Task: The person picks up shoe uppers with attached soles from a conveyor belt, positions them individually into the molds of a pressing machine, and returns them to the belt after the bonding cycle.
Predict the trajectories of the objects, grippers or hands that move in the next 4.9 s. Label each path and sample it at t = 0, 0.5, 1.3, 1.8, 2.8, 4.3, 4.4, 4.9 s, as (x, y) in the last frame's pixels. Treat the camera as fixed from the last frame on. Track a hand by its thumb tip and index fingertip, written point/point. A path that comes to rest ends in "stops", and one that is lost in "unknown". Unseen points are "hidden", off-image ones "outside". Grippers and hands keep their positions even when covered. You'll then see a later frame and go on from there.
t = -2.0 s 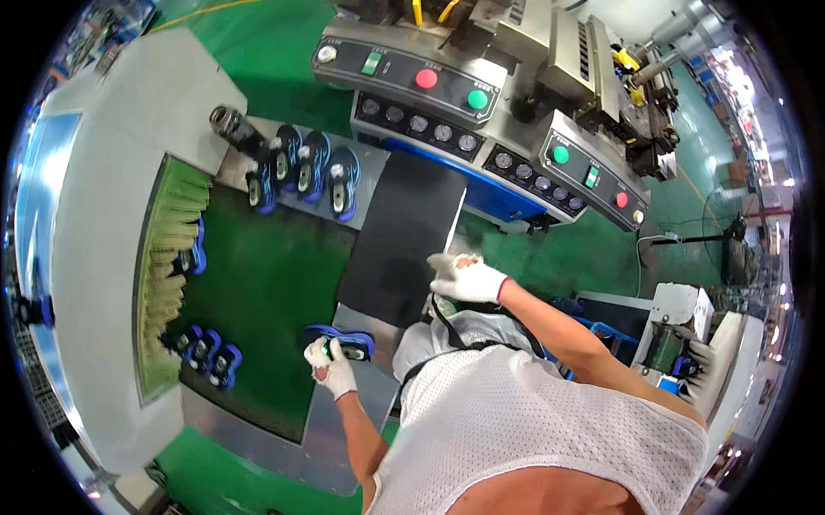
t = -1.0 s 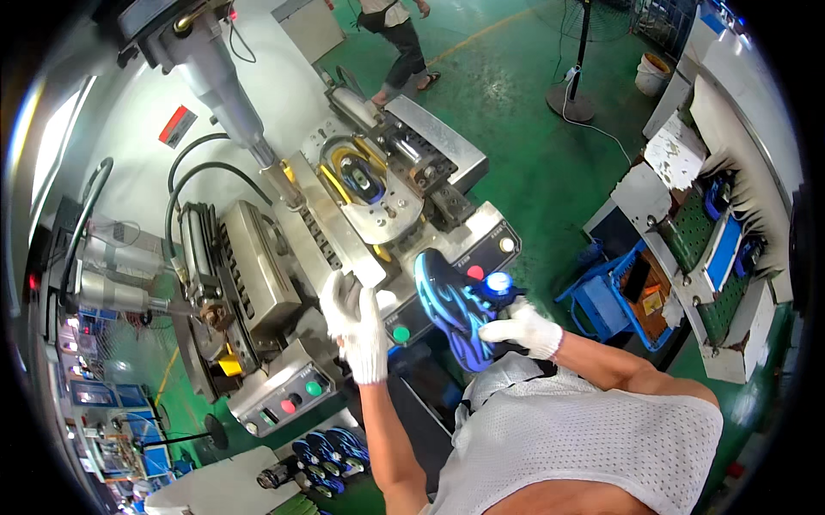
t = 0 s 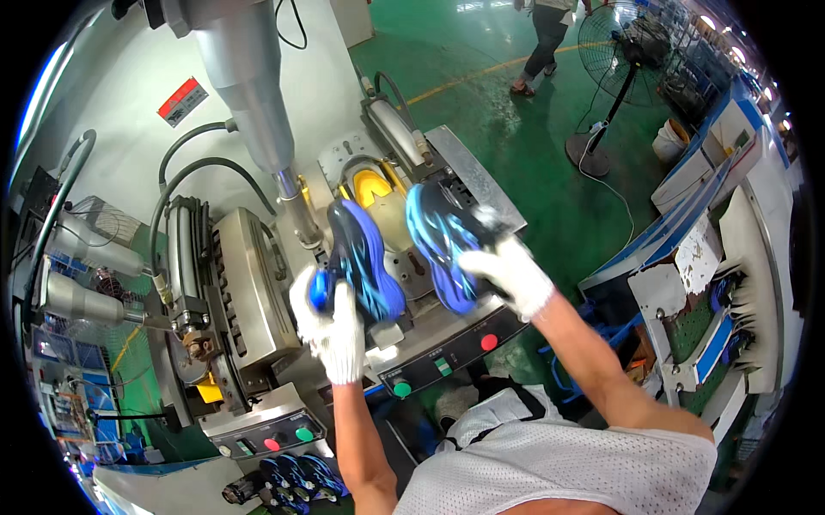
black and blue sneaker: (447, 245) (393, 188) hidden hidden hidden hidden hidden hidden
black and blue sneaker: (362, 261) (412, 496) outside outside (636, 399) hidden hidden hidden
black and blue sneaker: (322, 474) (322, 474) (322, 474) (339, 479) (658, 447) hidden hidden hidden
left hand: (340, 288)/(309, 269) (399, 512)/(379, 512) outside outside (628, 413)/(638, 386) outside outside outside
right hand: (464, 253)/(459, 228) (382, 191)/(391, 189) (336, 472)/(323, 438) (345, 476)/(344, 466) (650, 448)/(670, 440) (423, 493)/(422, 473) (416, 495)/(415, 476) outside

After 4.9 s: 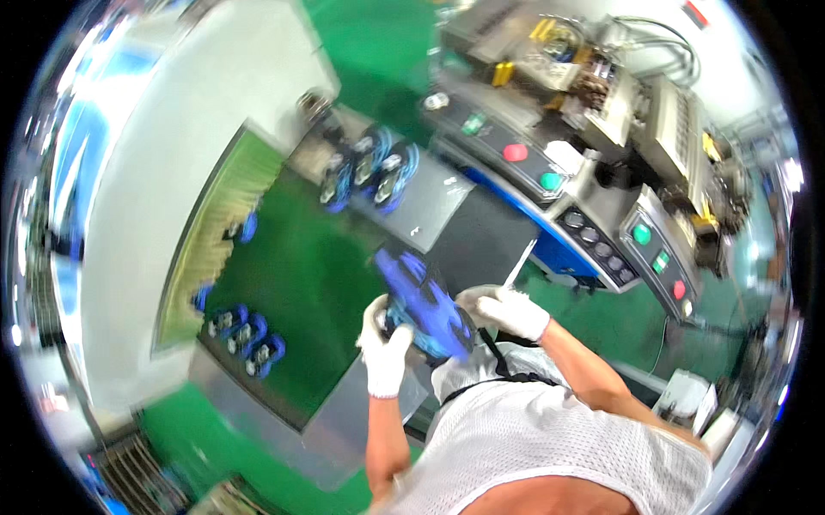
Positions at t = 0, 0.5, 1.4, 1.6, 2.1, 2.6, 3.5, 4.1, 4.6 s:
black and blue sneaker: (423, 306) (540, 221) (619, 214) (602, 152) (555, 66) (540, 50) hidden hidden hidden
black and blue sneaker: hidden (627, 48) (555, 27) (557, 19) (473, 239) (486, 285) (364, 359) (438, 274) (633, 418)
black and blue sneaker: (396, 176) (396, 176) (396, 176) (396, 176) (396, 176) (396, 176) (390, 177) (500, 275) (630, 459)
left hand: (406, 317)/(388, 296) (594, 156)/(569, 128) (546, 25)/(521, 6) (532, 28)/(504, 11) (454, 266)/(437, 261) (482, 302)/(453, 310) (359, 368)/(344, 377) (428, 280)/(405, 269) (624, 399)/(632, 378)
right hand: (478, 306)/(461, 299) (606, 225)/(584, 203) (654, 211)/(642, 199) (647, 139)/(635, 135) (554, 49)/(560, 55) (526, 27)/(536, 25) (379, 178)/(407, 166) (505, 287)/(510, 278) (613, 461)/(612, 456)

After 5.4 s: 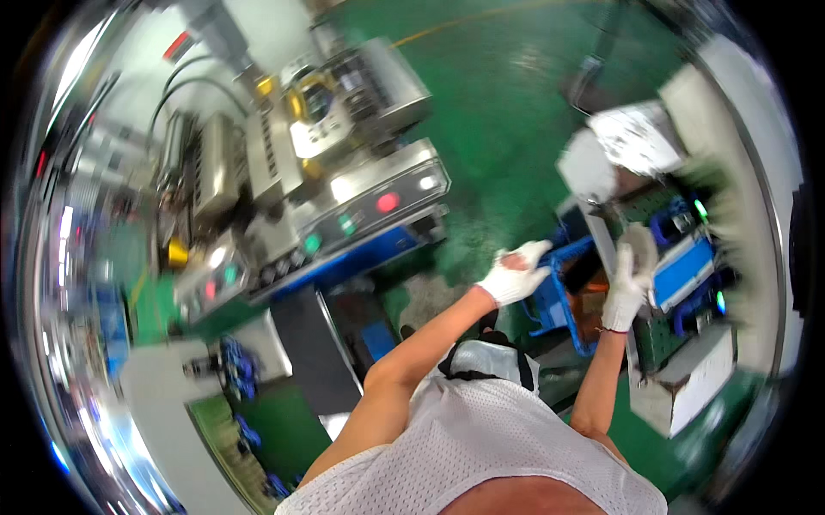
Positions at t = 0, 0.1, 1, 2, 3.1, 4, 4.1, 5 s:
black and blue sneaker: (317, 98) (317, 98) (317, 98) (317, 98) (305, 358) (321, 438) (324, 443) (292, 353)
black and blue sneaker: (336, 449) (336, 449) (347, 468) (380, 208) (332, 106) hidden hidden hidden
black and blue sneaker: (277, 313) (277, 313) (277, 313) (277, 313) (277, 313) (277, 313) (277, 313) (330, 332)
left hand: (547, 270)/(544, 244) (431, 289)/(423, 277) (334, 477)/(339, 479) (288, 140)/(271, 140) (311, 376)/(298, 380) (333, 445)/(332, 452) (334, 450)/(335, 456) (307, 360)/(290, 353)
right hand: (627, 246)/(641, 230) (528, 250)/(537, 232) (370, 323)/(371, 300) (362, 238)/(350, 214) (312, 119)/(325, 115) (268, 366)/(262, 334) (257, 376)/(251, 350) (318, 344)/(326, 324)

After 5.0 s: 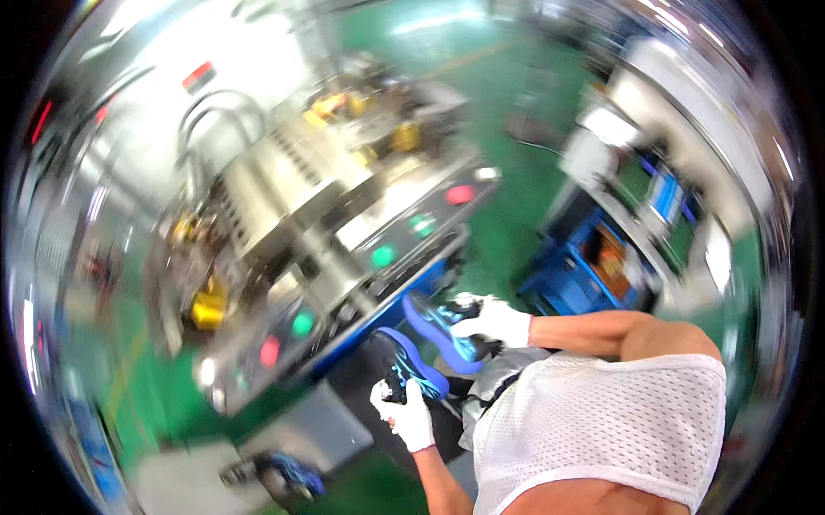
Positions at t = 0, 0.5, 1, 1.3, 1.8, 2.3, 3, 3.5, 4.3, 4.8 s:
black and blue sneaker: (409, 366) (654, 180) (657, 148) (665, 161) stops
black and blue sneaker: hidden hidden hidden hidden (198, 268) (198, 268) (198, 268) (192, 270) outside (483, 496)
black and blue sneaker: (446, 332) (690, 227) (695, 210) (708, 213) stops
black and blue sneaker: outside outside outside outside outside outside (301, 315) (312, 247) (218, 261) (184, 290)
left hand: (411, 383)/(383, 383) (615, 207)/(600, 182) (648, 190)/(636, 167) (495, 319)/(484, 325) outside outside (197, 313)/(175, 311) (190, 269)/(172, 276) outside (492, 489)/(497, 510)
right hand: (454, 334)/(448, 317) (672, 250)/(687, 254) (692, 207)/(710, 202) (544, 241)/(536, 228) (533, 294)/(525, 283) (412, 452)/(394, 435) (337, 323)/(328, 318) (339, 265)/(328, 250) (215, 274)/(220, 267) (255, 339)/(226, 315)

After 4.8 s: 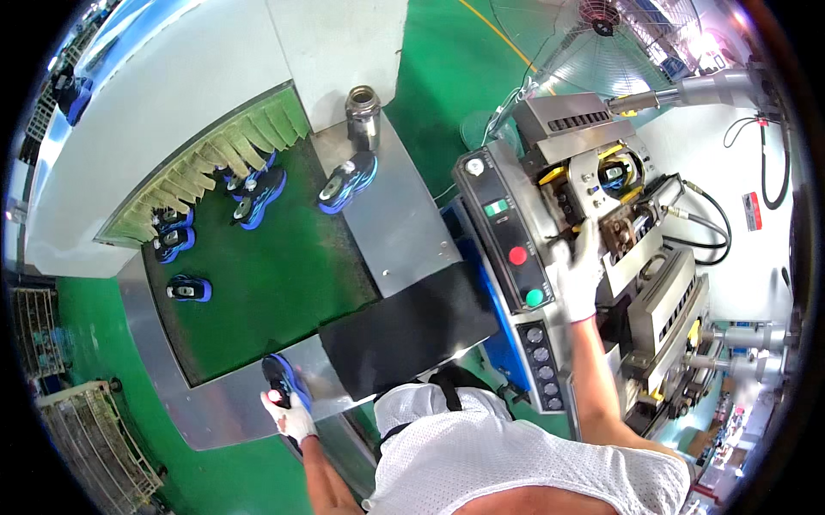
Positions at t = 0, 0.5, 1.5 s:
black and blue sneaker: (286, 384) (296, 388) (493, 424)
black and blue sneaker: (347, 182) (347, 182) (507, 465)
left hand: (295, 397)/(265, 394) (309, 403)/(281, 394) (482, 439)/(470, 386)
right hand: (564, 244)/(591, 217) (366, 191)/(402, 184) (493, 470)/(475, 465)

